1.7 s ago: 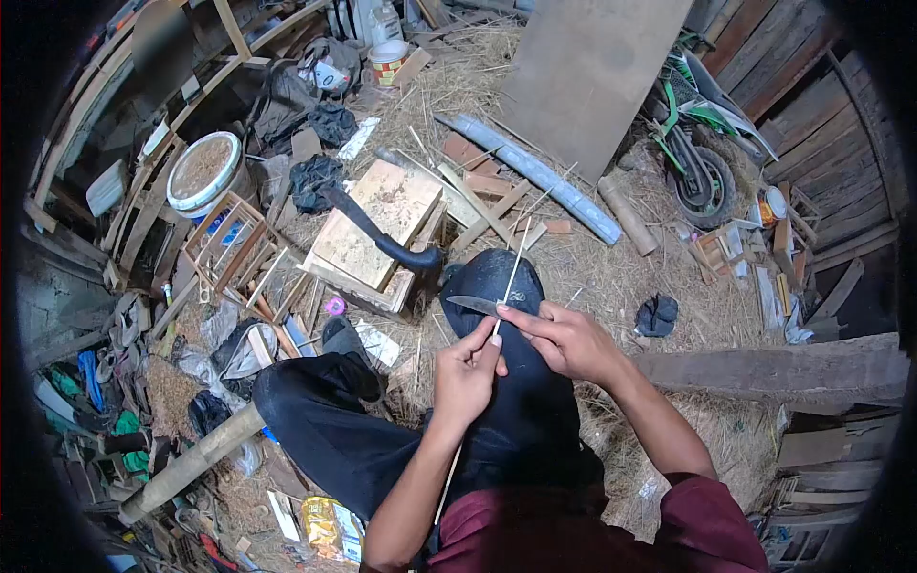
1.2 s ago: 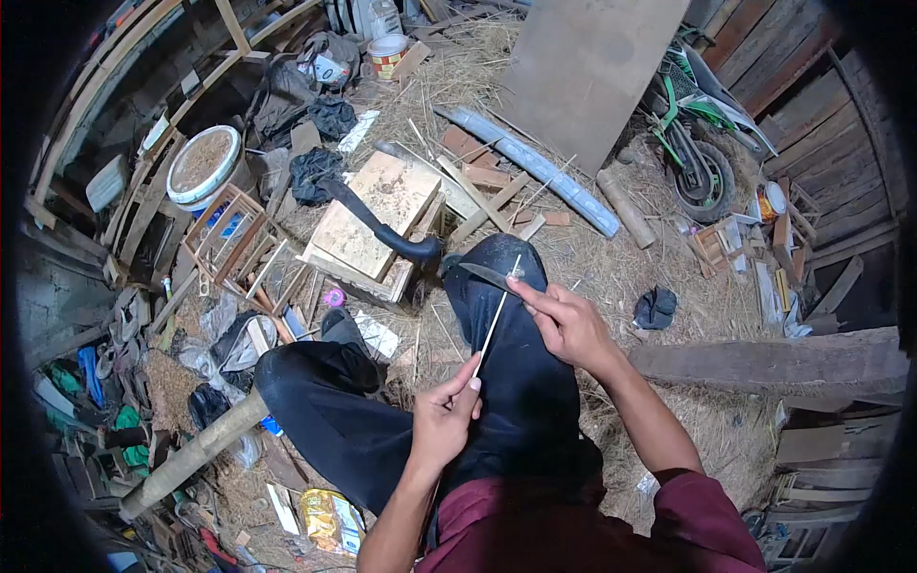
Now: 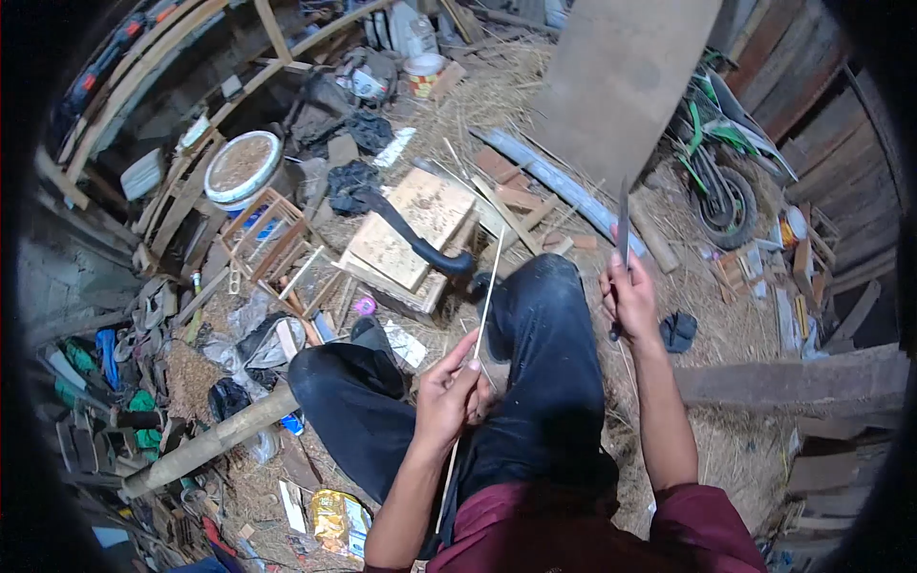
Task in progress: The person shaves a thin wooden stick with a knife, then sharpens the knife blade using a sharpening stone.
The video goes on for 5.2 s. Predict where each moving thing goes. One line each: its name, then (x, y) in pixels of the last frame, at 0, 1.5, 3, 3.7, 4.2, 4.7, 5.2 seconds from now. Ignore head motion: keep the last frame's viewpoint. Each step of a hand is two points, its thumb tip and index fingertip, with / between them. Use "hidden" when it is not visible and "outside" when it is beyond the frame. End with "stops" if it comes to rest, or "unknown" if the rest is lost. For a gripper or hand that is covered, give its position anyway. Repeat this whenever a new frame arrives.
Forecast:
thin wooden stick: (470, 378) (416, 352) (408, 355) (474, 363) (481, 362) (468, 418) (477, 418)
small knife with black handle: (622, 258) (438, 205) (429, 208) (491, 309) (496, 312) (513, 293) (522, 290)
left hand: (478, 364)/(475, 332) (407, 306)/(431, 301) (402, 305)/(401, 280) (489, 316)/(488, 322) (490, 333)/(489, 333) (476, 393)/(478, 392) (485, 395)/(487, 392)
right hand: (613, 261)/(608, 235) (415, 223)/(416, 228) (434, 214)/(427, 199) (521, 334)/(497, 305) (533, 334)/(502, 306) (540, 320)/(519, 288) (544, 316)/(525, 286)

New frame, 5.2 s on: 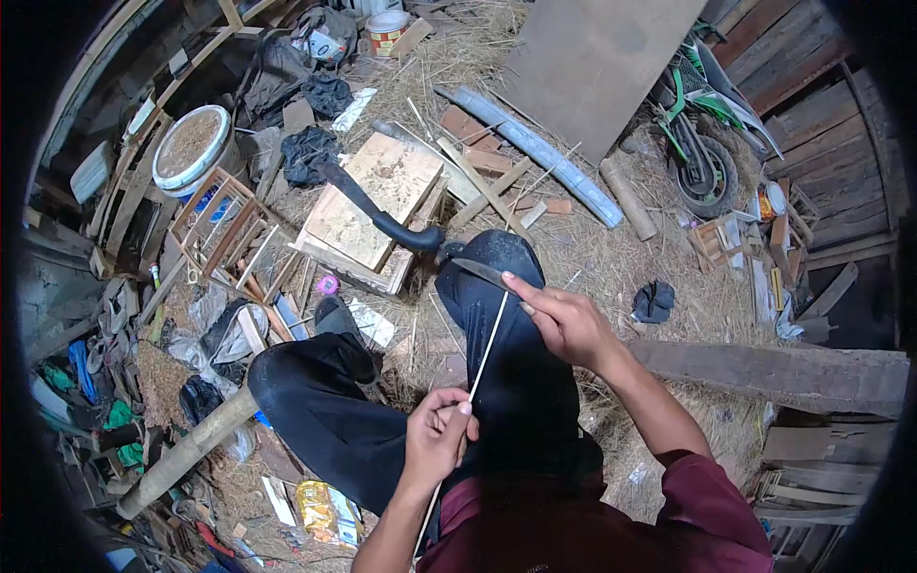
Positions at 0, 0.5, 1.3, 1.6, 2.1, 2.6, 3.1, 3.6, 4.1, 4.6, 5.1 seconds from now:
thin wooden stick: (460, 427) (458, 425) (463, 399) (459, 430) (469, 400) (461, 437) (471, 397) (464, 441) (473, 408) (479, 390) (476, 395)
small knife with black handle: (504, 281) (507, 282) (492, 309) (500, 287) (504, 293) (508, 283) (498, 301) (509, 284) (509, 283) (497, 297) (542, 276)
left hand: (467, 402)/(468, 397) (468, 394)/(468, 388) (472, 375)/(471, 360) (471, 398)/(471, 385) (481, 374)/(482, 358) (471, 412)/(472, 392) (481, 364)/(487, 340) (476, 407)/(480, 383) (486, 384)/(487, 357) (490, 363)/(489, 335) (484, 366)/(490, 341)
right hand: (530, 309)/(509, 278) (532, 309)/(512, 275) (529, 329)/(501, 300) (530, 316)/(507, 281) (532, 320)/(510, 285) (541, 316)/(523, 280) (532, 327)/(507, 293) (532, 316)/(513, 280) (539, 310)/(517, 275) (530, 325)/(505, 293) (551, 299)/(547, 257)

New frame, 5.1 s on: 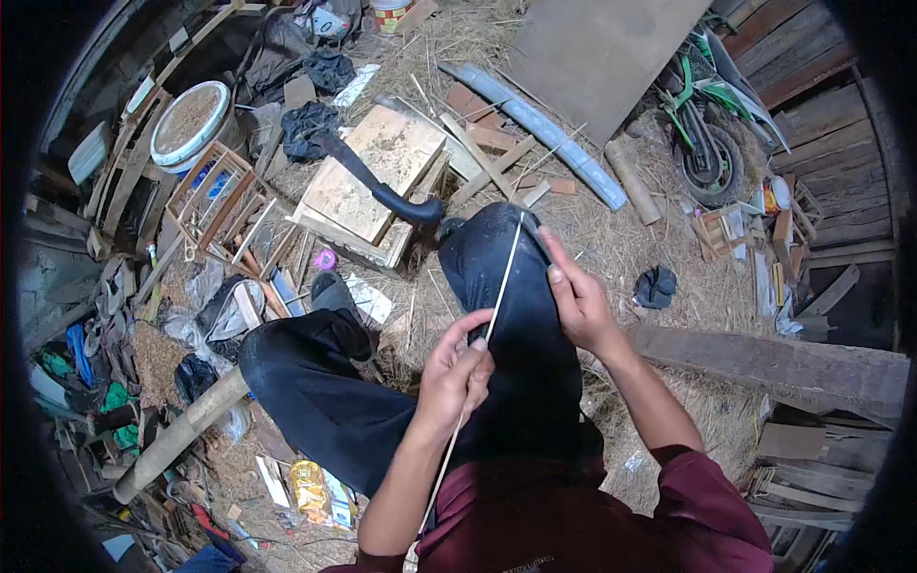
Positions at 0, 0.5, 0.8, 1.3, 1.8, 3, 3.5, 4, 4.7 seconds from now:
thin wooden stick: (474, 371) (472, 355) (472, 354) (466, 387) (466, 401) (461, 415) (469, 383) (475, 367) (459, 407)
small knife with black handle: (546, 248) (497, 270) (494, 274) (506, 259) (531, 247) (519, 257) (518, 261) (506, 278) (520, 253)
left hand: (483, 340)/(490, 315) (482, 298)/(483, 293) (482, 309)/(482, 306) (472, 357)/(479, 345) (483, 374)/(484, 348) (472, 385)/(477, 360) (486, 350)/(488, 326) (497, 321)/(497, 295) (472, 373)/(476, 348)
right hand: (555, 271)/(551, 228) (532, 297)/(501, 264) (534, 299)/(501, 264) (535, 293)/(515, 251) (543, 276)/(537, 230) (545, 296)/(525, 255) (549, 295)/(527, 255) (538, 309)/(512, 275) (544, 286)/(531, 245)

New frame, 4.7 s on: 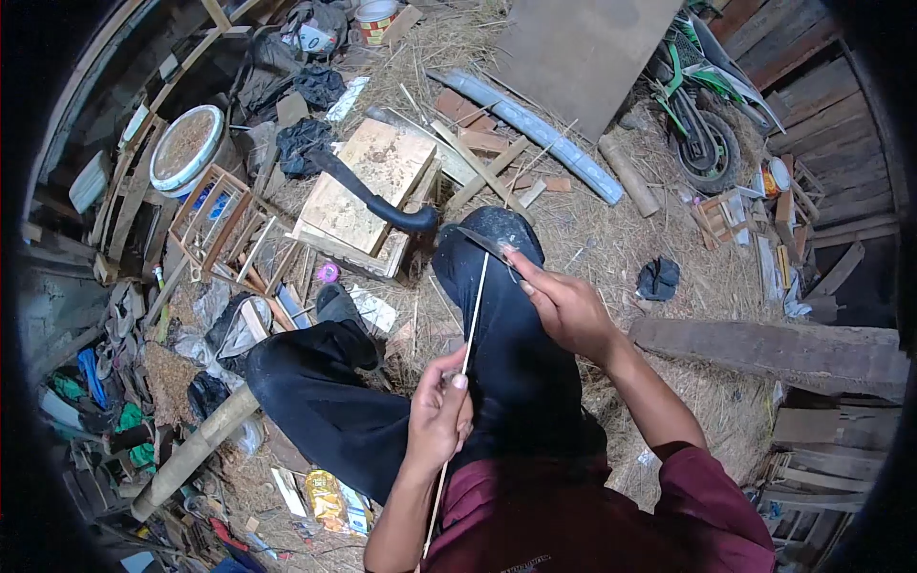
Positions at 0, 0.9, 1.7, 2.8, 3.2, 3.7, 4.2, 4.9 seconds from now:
thin wooden stick: (454, 410) (456, 392) (470, 373) (466, 377) (465, 368) (471, 365) (461, 408) (468, 393)
small knife with black handle: (506, 256) (494, 268) (497, 267) (494, 278) (482, 283) (492, 280) (508, 257) (500, 268)
left hand: (464, 377)/(469, 352) (468, 363)/(473, 342) (482, 345)/(485, 322) (477, 347)/(481, 325) (478, 334)/(482, 312) (482, 332)/(486, 310) (468, 394)/(475, 375) (477, 371)/(482, 351)
right hand: (532, 288)/(515, 248) (528, 296)/(502, 262) (533, 295)/(507, 260) (526, 305)/(498, 273) (522, 309)/(492, 276) (527, 306)/(500, 274) (532, 287)/(513, 248) (527, 295)/(507, 257)

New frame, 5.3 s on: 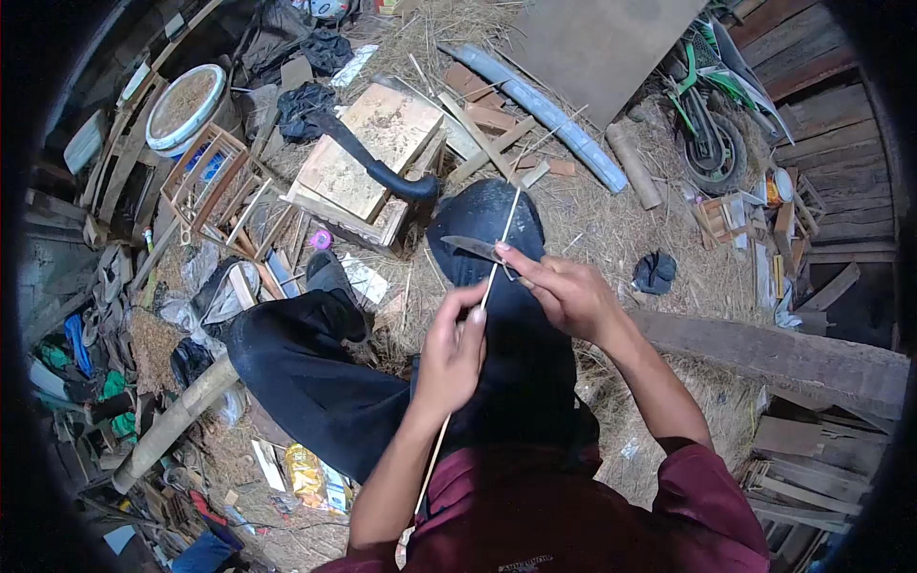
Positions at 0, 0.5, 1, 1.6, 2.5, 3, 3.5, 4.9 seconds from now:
thin wooden stick: (468, 350) (467, 373) (476, 351) (467, 344) (277, 169) (339, 134) (346, 146) (384, 134)
small knife with black handle: (497, 255) (515, 234) (525, 227) (577, 174) (428, 218) (427, 119) (414, 114) (620, 279)
left hand: (482, 310)/(488, 290) (479, 346)/(486, 323) (494, 323)/(499, 299) (494, 329)/(490, 286) (280, 180)/(288, 181) (291, 129)/(296, 136) (302, 156)/(308, 160) (575, 176)/(570, 185)
right hand: (531, 283)/(506, 246) (540, 269)/(522, 226) (538, 255)/(532, 210) (547, 187)/(541, 187) (397, 231)/(405, 223) (422, 133)/(431, 128) (415, 125)/(422, 120) (619, 272)/(613, 285)

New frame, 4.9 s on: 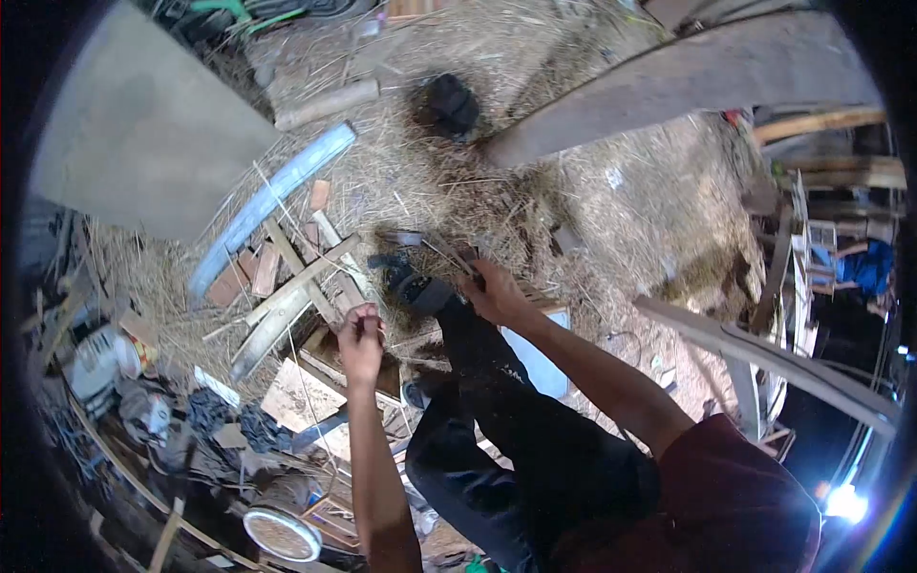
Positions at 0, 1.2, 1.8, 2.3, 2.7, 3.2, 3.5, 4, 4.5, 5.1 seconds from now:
small knife with black handle: (470, 271) (452, 294) (420, 269) (347, 347) (304, 428) (324, 453) (355, 459) (376, 441) (390, 445) (390, 445)
rectangular sharpening stone: hidden hidden (484, 240) (434, 282) (284, 367) (277, 446) (345, 438) (337, 436) (368, 455) (363, 452)
machete with curved black handle: (332, 421) (332, 421) (332, 421) (332, 421) (332, 421) (332, 421) (332, 421) (333, 437) stops
left hand: (370, 310)/(377, 311) (457, 313)/(458, 316) (428, 280)/(422, 279) (360, 364)/(356, 360) (317, 436)/(317, 430) (334, 459)/(344, 453) (362, 463)/(368, 453) (386, 444)/(391, 438) (395, 447)/(403, 440) (395, 449)/(401, 443)
right hand: (464, 276)/(473, 276) (482, 296)/(480, 294) (469, 263)/(479, 241) (432, 282)/(432, 268) (274, 353)/(275, 354) (278, 452)/(266, 436) (355, 440)/(328, 433) (344, 438)/(319, 434) (379, 452)/(369, 459) (375, 449)/(364, 456)

